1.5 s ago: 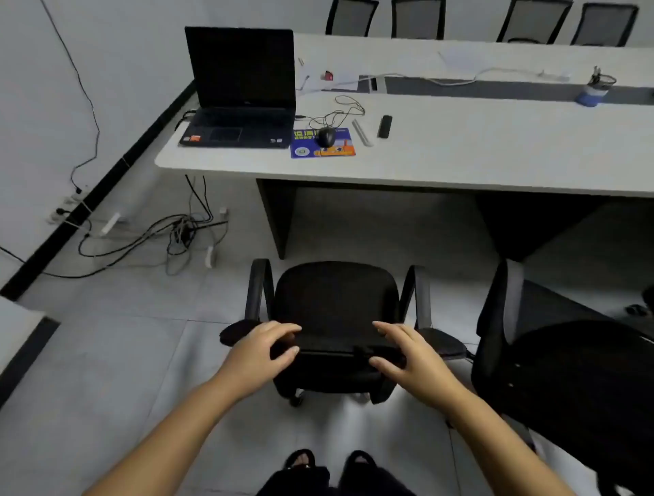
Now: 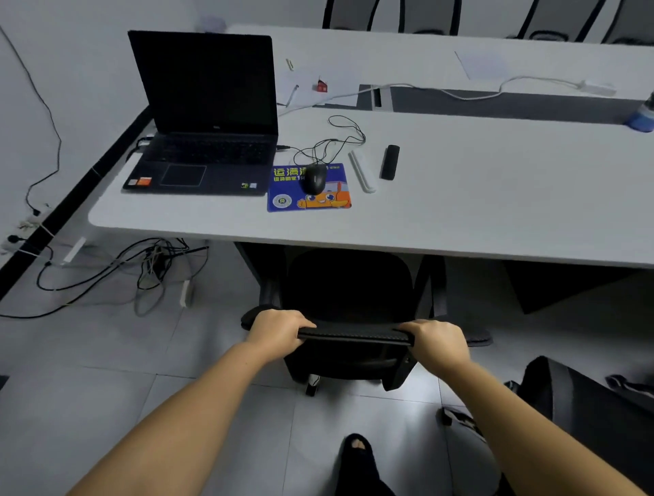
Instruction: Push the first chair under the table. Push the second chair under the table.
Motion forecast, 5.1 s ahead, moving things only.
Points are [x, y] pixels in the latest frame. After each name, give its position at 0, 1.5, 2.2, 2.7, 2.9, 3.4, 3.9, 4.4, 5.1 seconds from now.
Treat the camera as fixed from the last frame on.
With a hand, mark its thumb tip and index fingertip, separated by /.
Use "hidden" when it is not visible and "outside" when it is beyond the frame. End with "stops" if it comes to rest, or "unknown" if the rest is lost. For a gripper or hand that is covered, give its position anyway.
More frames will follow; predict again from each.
black mesh office chair: [349, 327] [324, 286] [344, 292] stops
black mesh office chair: [588, 424] [588, 424] [588, 424] [588, 424] [588, 424] [588, 424] [588, 424] [588, 424] outside
left hand: [305, 331]/[314, 333] [273, 256]/[272, 260] [308, 297]/[308, 265] [374, 368]/[379, 329] [376, 381]/[403, 351] outside outside unknown
right hand: [407, 332]/[392, 321] [361, 262]/[354, 252] [424, 305]/[429, 275] [512, 426]/[527, 383] [515, 487]/[554, 455] outside unknown

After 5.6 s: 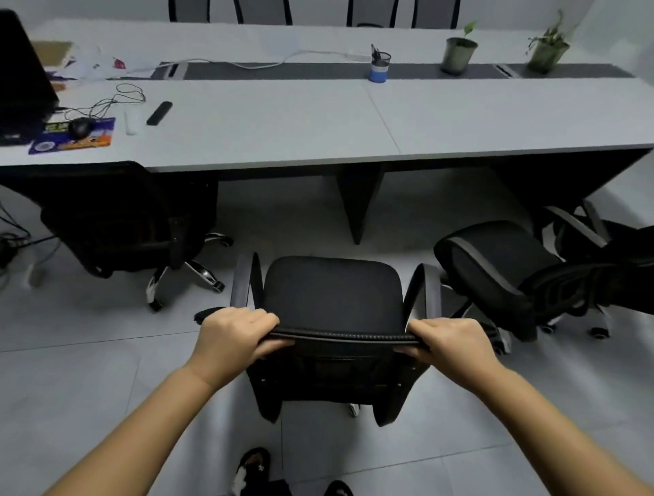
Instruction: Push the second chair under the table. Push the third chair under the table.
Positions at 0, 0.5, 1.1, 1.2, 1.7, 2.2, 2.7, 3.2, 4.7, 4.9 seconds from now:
black mesh office chair: [332, 332] [341, 297] [309, 270] [303, 268] [291, 249] [295, 220] [303, 201] [301, 197] [330, 189] [330, 189]
left hand: [292, 325]/[264, 329] [314, 264]/[289, 274] [274, 201]/[251, 210] [271, 197]/[248, 206] [260, 169]/[238, 174] [267, 135]/[248, 144] [271, 113]/[254, 131] [274, 125]/[264, 130] [323, 181]/[335, 168] [351, 193]/[367, 184]
right hand: [396, 339]/[428, 341] [401, 264]/[427, 264] [351, 205]/[378, 212] [346, 200]/[372, 209] [327, 167]/[351, 177] [327, 139]/[345, 140] [327, 128]/[344, 129] [326, 125]/[327, 119] [392, 245]/[405, 231] [421, 273]/[439, 260]

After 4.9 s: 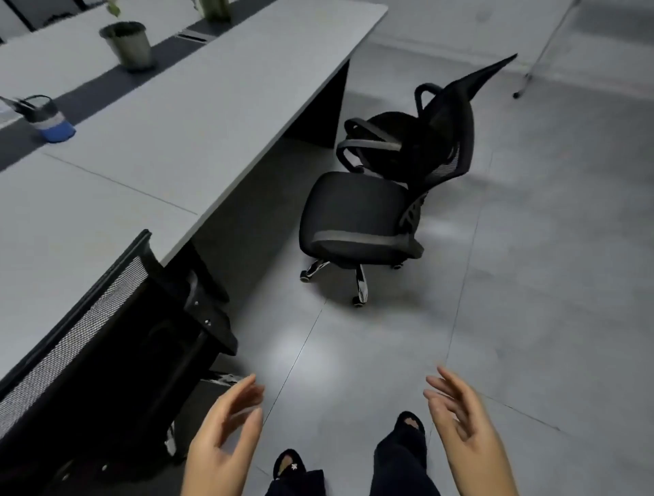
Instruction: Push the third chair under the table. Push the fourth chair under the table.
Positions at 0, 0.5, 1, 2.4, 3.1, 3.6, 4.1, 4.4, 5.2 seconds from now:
black mesh office chair: [373, 213] [373, 213] [373, 213] [386, 201] [337, 200] [302, 199] [287, 202] [285, 202] [286, 191]
left hand: [265, 423]/[268, 384] [515, 329]/[512, 305] [542, 204]/[540, 188] [471, 145]/[457, 150] [385, 163]/[378, 158] [308, 140]/[300, 148] [286, 136]/[278, 152] [286, 136]/[276, 154] [355, 85]/[341, 80]
right hand: [427, 404]/[429, 373] [628, 357]/[640, 330] [624, 241]/[633, 219] [467, 123]/[456, 117] [399, 127]/[396, 118] [331, 118]/[326, 117] [318, 129]/[312, 120] [307, 121]/[303, 119] [388, 73]/[378, 57]

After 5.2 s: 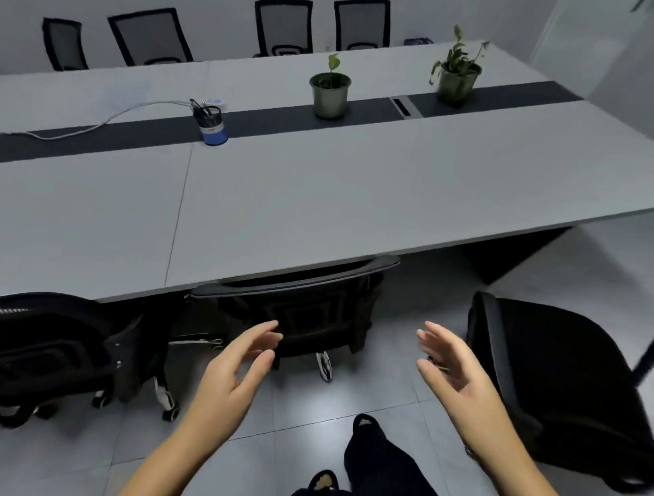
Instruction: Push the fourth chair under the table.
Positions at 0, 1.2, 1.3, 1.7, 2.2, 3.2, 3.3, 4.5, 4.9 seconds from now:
black mesh office chair: [567, 384] [567, 384] [567, 384] [567, 384] [549, 401] [490, 327] [484, 321] [459, 300] [462, 297]
left hand: [270, 358]/[283, 324] outside outside outside outside [625, 340]/[619, 331] [608, 320]/[602, 314] [529, 241]/[521, 244] [540, 249]/[529, 242]
right hand: [416, 364]/[421, 327] outside outside outside outside outside outside [595, 234]/[578, 229] [625, 231]/[605, 213]

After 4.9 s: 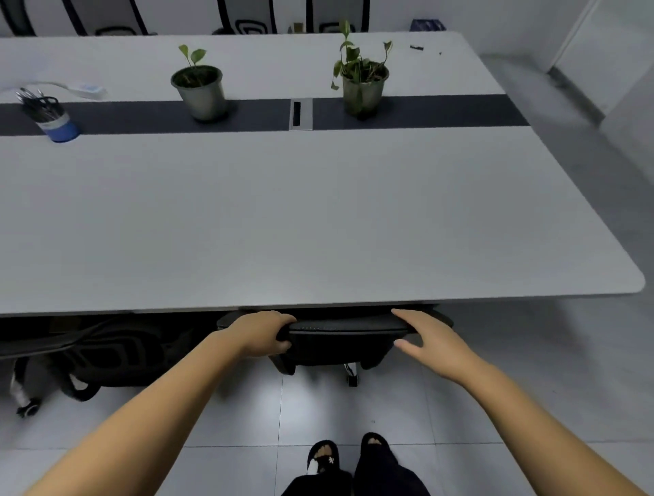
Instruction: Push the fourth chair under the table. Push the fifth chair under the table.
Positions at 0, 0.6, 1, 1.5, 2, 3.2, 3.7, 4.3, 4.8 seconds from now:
black mesh office chair: [335, 340] [321, 319] [321, 319] [321, 319] [321, 319] hidden hidden hidden hidden
left hand: [289, 341]/[297, 324] [287, 409]/[302, 376] [399, 442]/[413, 395] outside outside outside outside [653, 20]/outside outside
right hand: [395, 338]/[391, 305] [459, 434]/[471, 394] outside/[607, 490] outside outside outside outside outside outside

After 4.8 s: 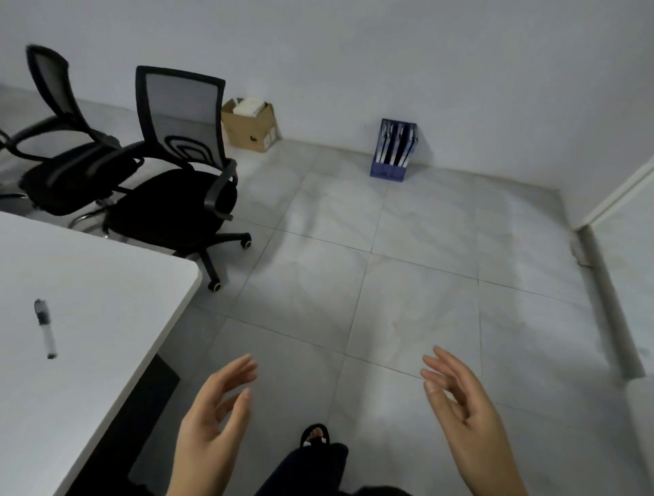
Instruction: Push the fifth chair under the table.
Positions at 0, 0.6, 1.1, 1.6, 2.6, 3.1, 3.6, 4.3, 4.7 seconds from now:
black mesh office chair: [179, 179] [179, 179] [179, 179] [179, 179] [179, 179] [179, 179] [185, 166] [142, 202] [112, 226]
left hand: [256, 395]/[259, 362] [317, 177]/[318, 157] [295, 113]/[296, 89] [254, 69]/[249, 55] [192, 50]/[180, 30] [193, 60]/[182, 53] [215, 89]/[202, 90] [165, 118]/[152, 120] [126, 142]/[112, 145]
right hand: [422, 390]/[428, 356] [405, 178]/[404, 159] [356, 105]/[353, 92] [303, 55]/[299, 44] [188, 21]/[178, 15] [163, 49]/[152, 45] [171, 78]/[170, 82] [120, 101]/[123, 107] [81, 120]/[83, 129]

